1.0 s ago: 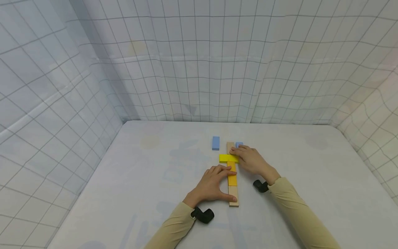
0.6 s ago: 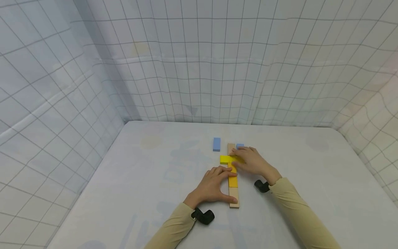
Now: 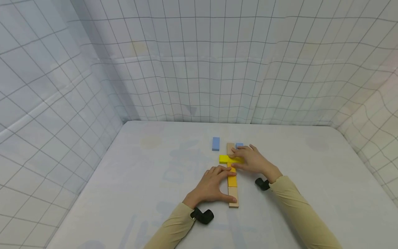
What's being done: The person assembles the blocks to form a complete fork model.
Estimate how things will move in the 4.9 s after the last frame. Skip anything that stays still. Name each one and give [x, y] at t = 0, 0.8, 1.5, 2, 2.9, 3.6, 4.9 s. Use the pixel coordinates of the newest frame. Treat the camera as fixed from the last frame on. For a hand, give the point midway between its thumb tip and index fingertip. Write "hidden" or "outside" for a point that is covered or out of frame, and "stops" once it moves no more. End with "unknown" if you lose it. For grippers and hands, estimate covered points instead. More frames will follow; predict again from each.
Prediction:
left hand: [230, 186] [230, 187] [230, 186] [230, 186] [221, 163] [215, 155] [218, 159]

